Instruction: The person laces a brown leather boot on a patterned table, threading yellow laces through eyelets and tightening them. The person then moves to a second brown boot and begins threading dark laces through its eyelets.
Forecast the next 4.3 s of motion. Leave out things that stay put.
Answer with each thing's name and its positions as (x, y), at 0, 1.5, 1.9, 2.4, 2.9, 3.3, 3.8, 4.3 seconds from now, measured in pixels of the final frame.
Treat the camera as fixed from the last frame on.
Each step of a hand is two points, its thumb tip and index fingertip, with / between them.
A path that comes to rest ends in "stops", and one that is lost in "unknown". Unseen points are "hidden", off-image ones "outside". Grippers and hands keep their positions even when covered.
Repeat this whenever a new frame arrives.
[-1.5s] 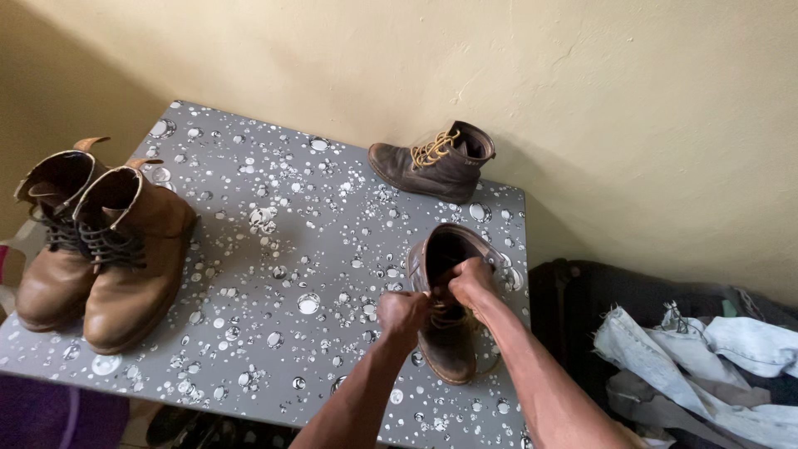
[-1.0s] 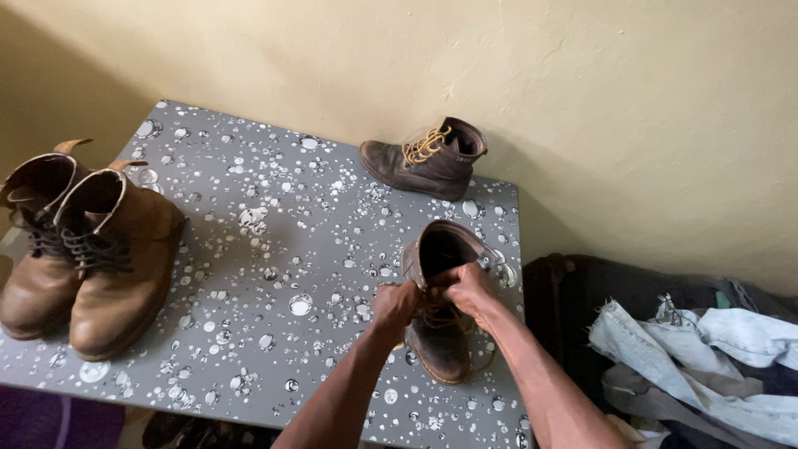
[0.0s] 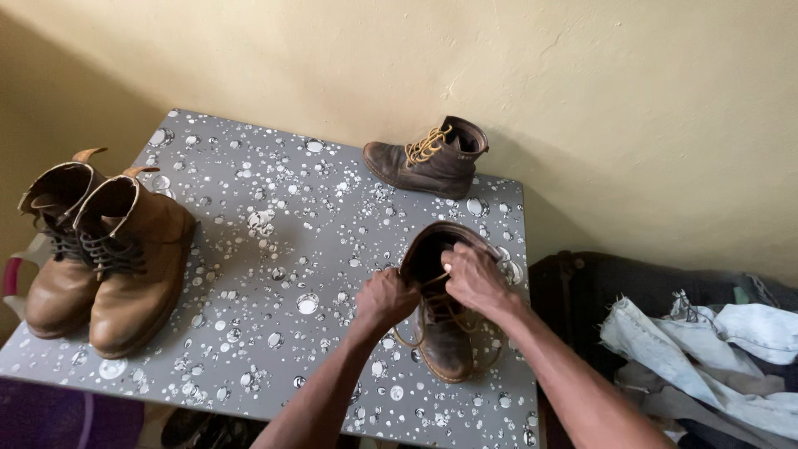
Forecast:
yellow bootlace: (436, 308) (440, 293) (437, 303) (459, 318) (602, 292) (607, 263) (462, 306) (445, 307)
left hand: (414, 283)/(402, 287) (421, 279)/(405, 289) (428, 277)/(411, 290) (441, 291)/(426, 314) (458, 273)/(449, 282) (446, 267)/(432, 268) (447, 267)/(441, 261) (451, 271)/(441, 265)
right hand: (462, 274)/(453, 271) (480, 195)/(474, 178) (449, 325)/(459, 298) (495, 331)/(490, 324) (711, 281)/(685, 269) (730, 289)/(735, 253) (512, 289)/(498, 288) (471, 291)/(470, 285)

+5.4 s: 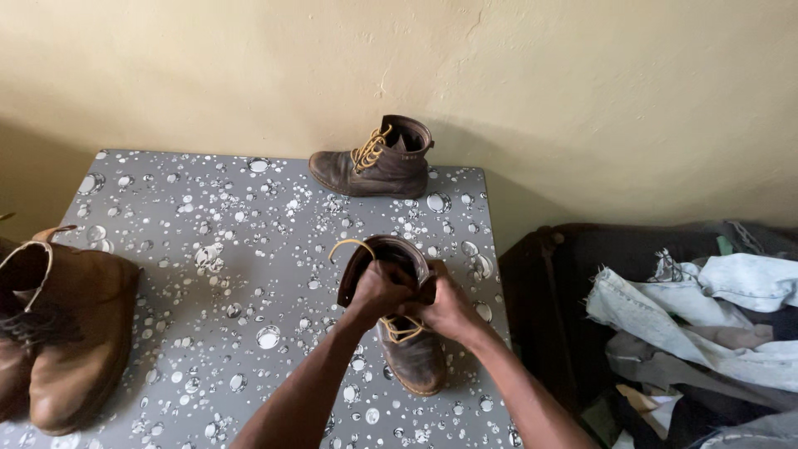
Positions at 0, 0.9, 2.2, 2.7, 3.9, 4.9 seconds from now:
dark brown leather boot: (401, 318) (404, 316) (408, 309) (401, 316) (381, 333) (384, 315)
yellow bootlace: (401, 328) (406, 328) (391, 246) (353, 255) (374, 322) (400, 317)
left hand: (410, 293)/(411, 287) (416, 286)/(401, 286) (311, 157)/(286, 176) (193, 151)/(166, 177) (305, 322)/(302, 362) (372, 266)/(356, 267)
right hand: (402, 305)/(418, 266) (431, 294)/(436, 295) (433, 280)/(447, 288) (420, 287)/(427, 292) (366, 242)/(360, 243) (463, 297)/(463, 306)

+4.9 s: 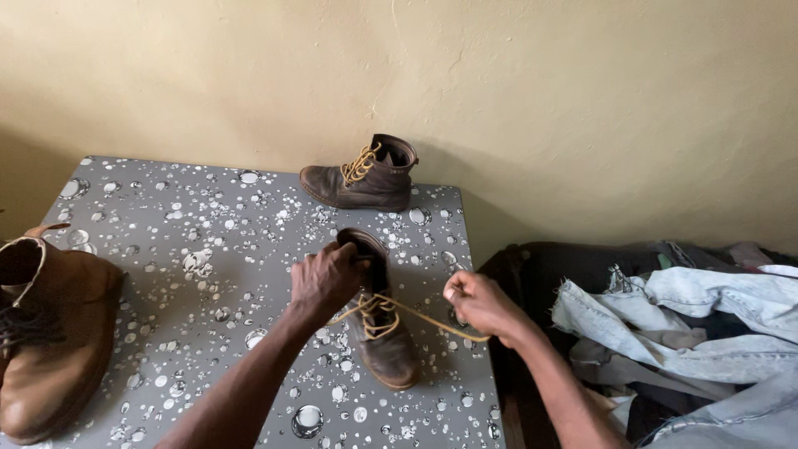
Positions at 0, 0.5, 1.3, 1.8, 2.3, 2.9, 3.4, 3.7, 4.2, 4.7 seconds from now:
yellow bootlace: (393, 309) (382, 310) (369, 309) (366, 311) (373, 309) (378, 307) (379, 308) (384, 308) stops
left hand: (367, 262)/(351, 264) (343, 279)/(329, 245) (339, 300)/(337, 292) (347, 292)/(343, 288) (349, 290)/(346, 288) (352, 293)/(350, 290) (351, 292)/(346, 289) (363, 294)/(357, 290) (370, 293)/(368, 289) (366, 291)/(348, 275)
right hand: (450, 292)/(450, 300) (423, 288)/(416, 298) (358, 270)/(362, 277) (355, 265)/(363, 280) (362, 268)/(371, 277) (360, 266)/(368, 275) (387, 280)/(369, 266) (396, 279)/(374, 271) (396, 283)/(371, 278) (399, 278)/(386, 264)

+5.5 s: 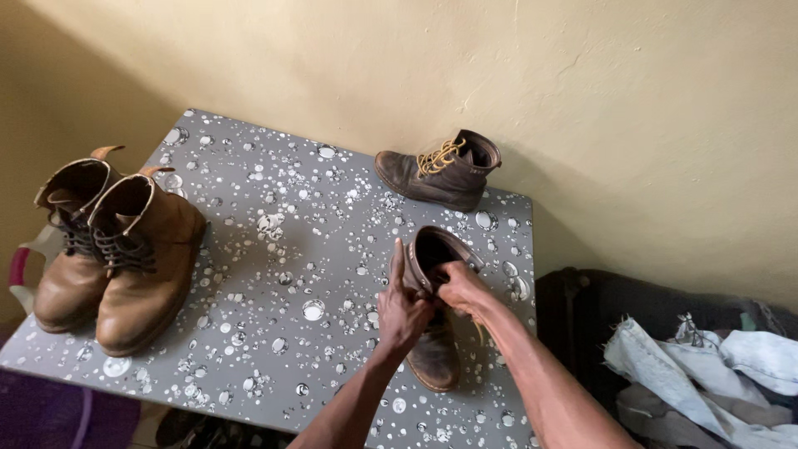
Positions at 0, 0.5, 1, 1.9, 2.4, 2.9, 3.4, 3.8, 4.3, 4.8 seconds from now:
dark brown leather boot: (435, 309) (433, 311) (431, 308) (436, 317) (436, 315) (434, 312) (433, 309) (443, 308) (422, 308) (419, 312)
yellow bootlace: (438, 318) (431, 321) (418, 327) (423, 330) (421, 327) (420, 325) (420, 323) (433, 322) (464, 269) (464, 271)
left hand: (423, 297)/(390, 237) (416, 295)/(389, 252) (411, 295)/(382, 246) (397, 282)/(416, 280) (410, 288)/(413, 280) (404, 279)/(413, 275) (402, 274)/(413, 271) (404, 277)/(416, 282) (378, 273)/(393, 278) (412, 303)/(409, 274)
right hand: (450, 295)/(438, 269) (433, 299)/(423, 279) (434, 290)/(430, 275) (428, 296)/(433, 296) (428, 293)/(430, 289) (439, 293)/(430, 277) (420, 284)/(415, 282) (436, 266)/(437, 267) (564, 183)/(562, 192) (564, 196)/(561, 213)

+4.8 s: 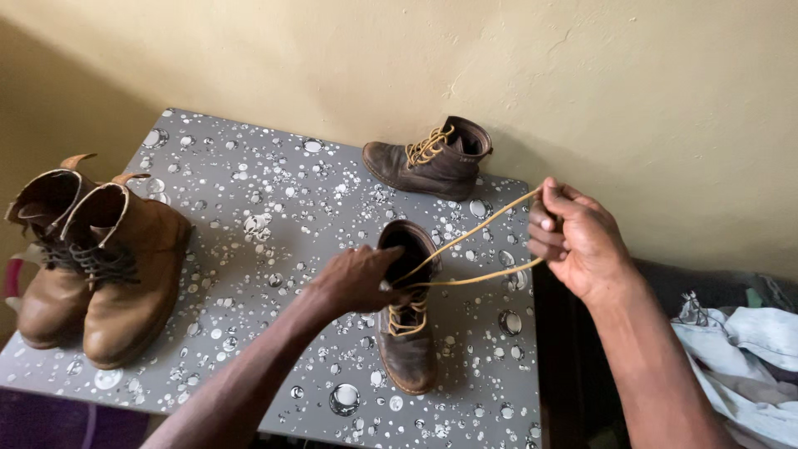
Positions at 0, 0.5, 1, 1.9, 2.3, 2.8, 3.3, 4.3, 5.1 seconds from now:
yellow bootlace: (449, 264) (436, 300) (427, 319) (408, 312) (408, 315) (409, 322) stops
left hand: (400, 298)/(397, 268) (421, 215)/(412, 221) (406, 252)/(408, 225) (415, 279)/(396, 255) (405, 282)/(394, 264) (408, 296)/(403, 277) (402, 295)/(405, 278) (407, 297)/(411, 285) (416, 291)/(398, 275)
right hand: (549, 182)/(546, 200) (549, 222)/(541, 235) (478, 340)/(462, 296) (443, 297)/(429, 289) (433, 298)/(435, 278) (426, 293)/(439, 283) (439, 293)/(441, 281) (433, 303)/(435, 289) (435, 299)/(442, 289)

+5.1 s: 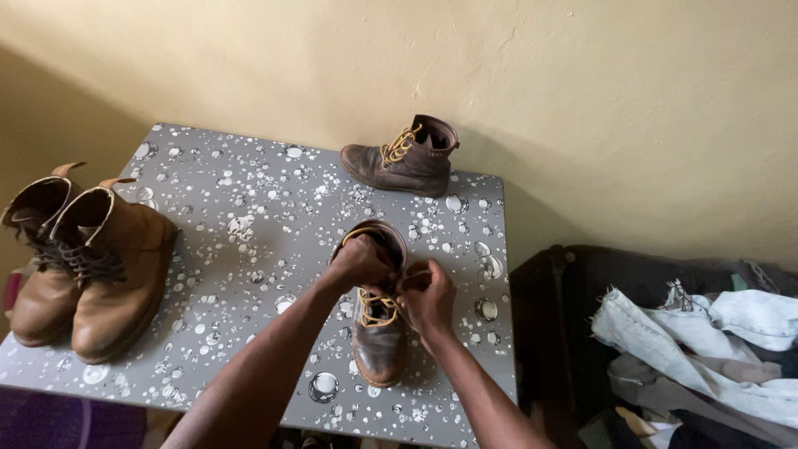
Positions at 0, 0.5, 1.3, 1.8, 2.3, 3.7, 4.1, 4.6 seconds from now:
dark brown leather boot: (378, 306) (377, 305) (378, 309) (380, 310) (379, 308) (406, 305) (398, 305) (398, 305)
yellow bootlace: (378, 307) (379, 307) (384, 317) (385, 316) (384, 321) (397, 249) (388, 295) (398, 299)
left hand: (387, 280)/(371, 268) (392, 275)/(366, 255) (393, 277)/(393, 269) (396, 284)/(378, 268) (406, 279)/(392, 280) (339, 157)/(348, 177) (371, 209)/(392, 229) (381, 300)/(383, 313)
right hand: (400, 284)/(407, 275) (409, 286)/(412, 289) (412, 285)/(399, 284) (407, 287)/(402, 290) (396, 298)/(411, 296) (424, 276)/(430, 291) (414, 254)/(406, 262) (376, 242)/(377, 230)

